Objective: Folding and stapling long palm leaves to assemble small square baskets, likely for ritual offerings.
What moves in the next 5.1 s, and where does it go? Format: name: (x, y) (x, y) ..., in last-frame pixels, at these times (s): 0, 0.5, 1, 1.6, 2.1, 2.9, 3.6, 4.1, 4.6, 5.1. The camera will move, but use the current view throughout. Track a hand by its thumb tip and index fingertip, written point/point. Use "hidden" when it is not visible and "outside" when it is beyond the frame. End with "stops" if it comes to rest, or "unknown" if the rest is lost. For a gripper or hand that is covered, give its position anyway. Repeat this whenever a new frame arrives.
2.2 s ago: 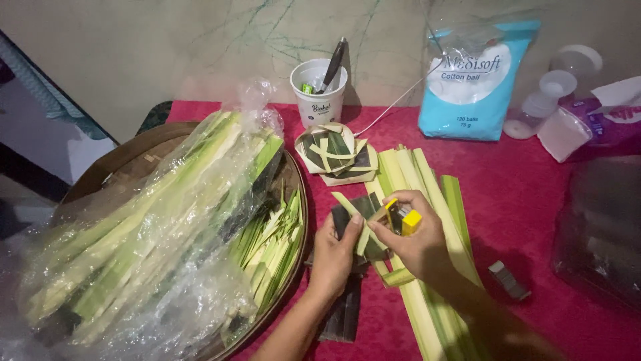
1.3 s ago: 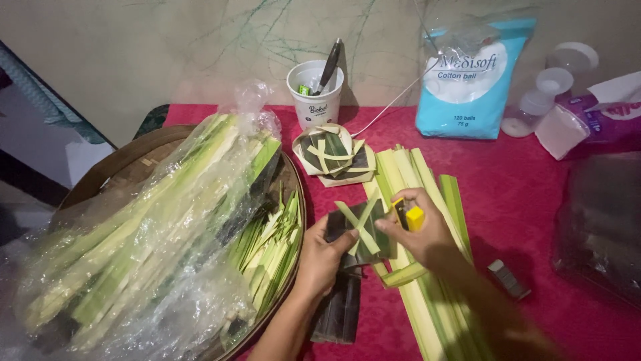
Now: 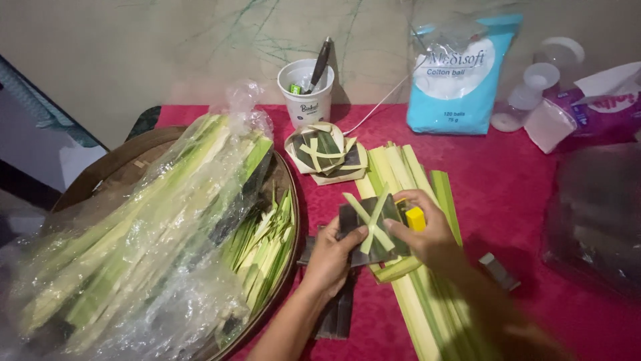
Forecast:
yellow stapler: (414, 219) (440, 213) (414, 223) (429, 218) (431, 222) hidden hidden hidden (398, 235) (441, 214)
dark leaf square with pale cross: (373, 228) (399, 230) (389, 233) (381, 226) (379, 217) (387, 217) (364, 175) (345, 142) (326, 154) (326, 154)
pale palm leaf basket frame: (395, 263) (387, 257) (393, 241) (385, 232) (383, 222) (389, 221) (370, 230) (349, 152) (323, 150) (323, 150)
left hand: (364, 227)/(368, 215) (360, 232)/(352, 220) (367, 214)/(372, 212) (365, 225)/(361, 197) (372, 225)/(366, 196) (368, 227)/(367, 203) (364, 231)/(364, 215) (338, 157)/(323, 128) (376, 196)/(367, 175) (389, 214)/(388, 225)
right hand: (390, 221)/(392, 204) (415, 225)/(421, 202) (397, 231)/(405, 212) (397, 227)/(419, 198) (404, 218)/(413, 199) (404, 217)/(398, 213) (379, 236)/(373, 206) (442, 177)/(436, 167) (392, 245)/(402, 228) (420, 220)/(431, 205)

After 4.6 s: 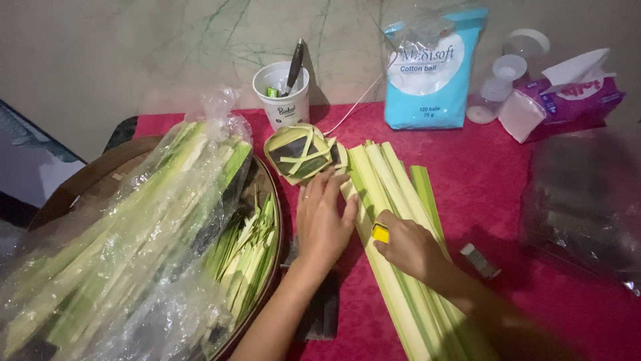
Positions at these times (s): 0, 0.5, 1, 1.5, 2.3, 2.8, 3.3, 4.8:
yellow stapler: (381, 234) (420, 211) (439, 206) (416, 204) (414, 194) (398, 208) (409, 211) (407, 206)
long pale palm leaf strip: (401, 236) (396, 232) (416, 224) (365, 201) (295, 236) (280, 217) (305, 206) (336, 196)
left hand: (354, 197)/(343, 177) (369, 213)/(370, 224) (382, 237)/(381, 245) (366, 182)/(370, 167) (373, 195)/(375, 172) (345, 182)/(350, 183) (349, 188)/(353, 187) (349, 182)/(360, 176)
right hand: (375, 244)/(385, 226) (400, 218)/(410, 203) (417, 210)/(425, 198) (388, 199)/(392, 187) (404, 170)/(398, 166) (387, 179)/(388, 172) (397, 188)/(391, 173) (391, 183)/(382, 176)

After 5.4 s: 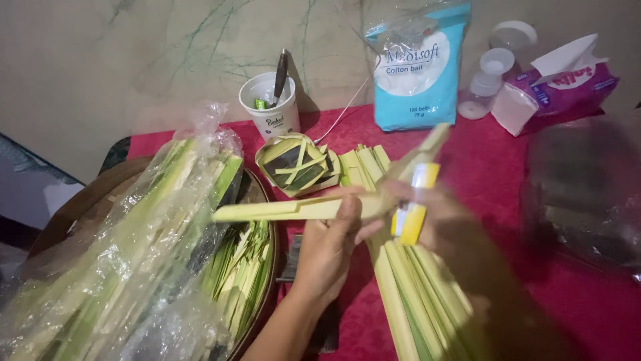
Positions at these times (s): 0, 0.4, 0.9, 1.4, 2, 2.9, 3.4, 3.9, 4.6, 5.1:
yellow stapler: (415, 204) (398, 208) (407, 206) (416, 202) (405, 212) (469, 169) (462, 187) (481, 166) (406, 230) (423, 197)
long pale palm leaf strip: (339, 208) (356, 195) (364, 195) (367, 201) (396, 181) (382, 172) (390, 257) (392, 223) (369, 249) (381, 231)
left hand: (349, 198)/(359, 192) (342, 197)/(347, 196) (340, 196)/(347, 189) (340, 196)/(349, 190) (342, 200)/(355, 192) (245, 190)/(257, 184) (250, 163)/(258, 159) (264, 164)/(273, 160) (360, 245)/(357, 239) (372, 238)/(367, 217)
right hand: (399, 182)/(390, 179) (382, 186)/(384, 167) (387, 181)/(375, 171) (401, 181)/(387, 177) (387, 186)/(379, 177) (474, 128)/(457, 124) (461, 173)/(436, 148) (489, 132)/(472, 121) (393, 266)/(388, 235) (400, 201)/(408, 175)

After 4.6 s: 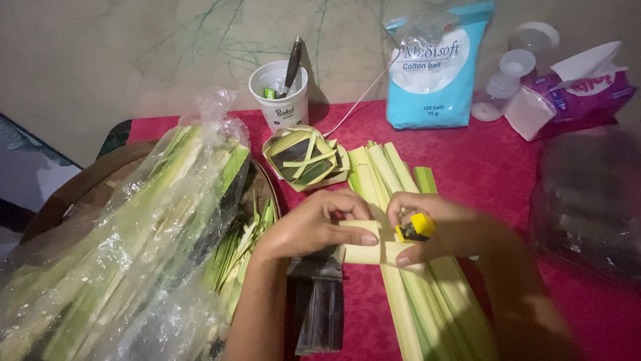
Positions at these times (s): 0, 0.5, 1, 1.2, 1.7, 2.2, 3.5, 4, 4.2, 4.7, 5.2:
yellow stapler: (417, 228) (437, 196) (427, 188) (425, 188) (380, 208) (379, 203) (411, 198) (395, 191) (391, 185) (375, 199) (404, 187)
long pale palm leaf strip: (379, 246) (391, 228) (368, 162) (355, 157) (345, 147) (348, 145) (368, 146) (385, 156) (377, 154) (393, 162) (381, 152)
left hand: (370, 241)/(367, 235) (380, 234)/(376, 213) (375, 182)/(371, 169) (367, 179)/(364, 169) (348, 166)/(347, 157) (358, 176)/(352, 164) (355, 182)/(357, 172) (363, 203)/(365, 188) (351, 200)/(350, 185) (357, 202)/(355, 182) (370, 198)/(359, 164)
right hand: (402, 264)/(397, 232) (413, 198)/(422, 173) (386, 190)/(410, 172) (386, 189)/(411, 166) (379, 197)/(364, 171) (382, 191)/(370, 164) (379, 199)/(401, 174) (371, 206)/(390, 168) (375, 202)/(392, 164) (368, 211)/(378, 192) (399, 163)/(389, 158)

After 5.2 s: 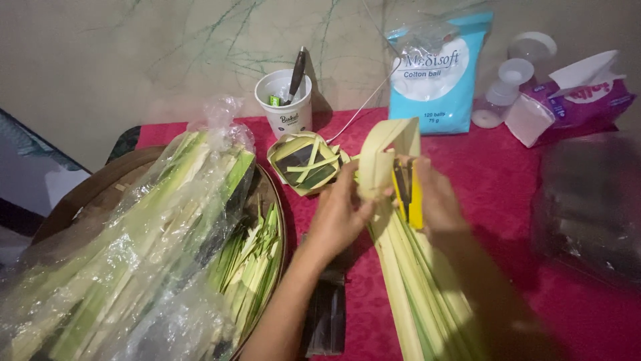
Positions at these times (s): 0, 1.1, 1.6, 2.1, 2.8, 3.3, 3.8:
yellow stapler: (409, 193) (392, 202) (379, 210) (385, 174) (399, 211) stops
long pale palm leaf strip: (386, 158) (379, 169) (393, 176) (371, 162) (371, 168) (366, 171) (367, 174)
left hand: (375, 202)/(365, 169) (363, 207)/(364, 192) (359, 208)/(360, 192) (359, 201)/(351, 175) (352, 185)/(361, 175) (352, 182)/(346, 174) (356, 188)/(353, 185)
right hand: (404, 169)/(394, 164) (370, 214)/(388, 179) (366, 227)/(373, 197) (398, 179)/(380, 173) (387, 219)/(378, 198) (395, 220)/(369, 197) (385, 218)/(371, 195)

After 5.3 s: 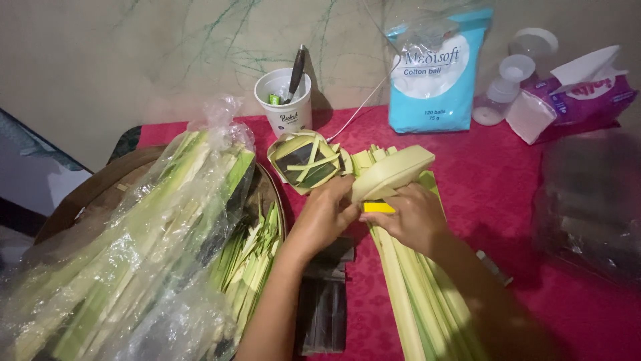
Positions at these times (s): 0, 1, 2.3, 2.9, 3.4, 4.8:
yellow stapler: (379, 207) (397, 200) (373, 213) (425, 240) (448, 210) (355, 226)
long pale palm leaf strip: (391, 173) (371, 166) (384, 181) (377, 197) (362, 246) (362, 246)
dark rectangular leaf pieces: (330, 258) (330, 258) (330, 258) (330, 258) (324, 252) (301, 244)
left hand: (356, 207)/(354, 194) (358, 193)/(361, 185) (352, 216)/(358, 197) (340, 219)/(351, 207) (324, 283)/(317, 266) (293, 237)/(296, 224)
right hand: (364, 220)/(374, 197) (374, 210)/(392, 182) (358, 227)/(366, 200) (417, 244)/(401, 219) (466, 159)/(408, 182) (331, 240)/(332, 208)

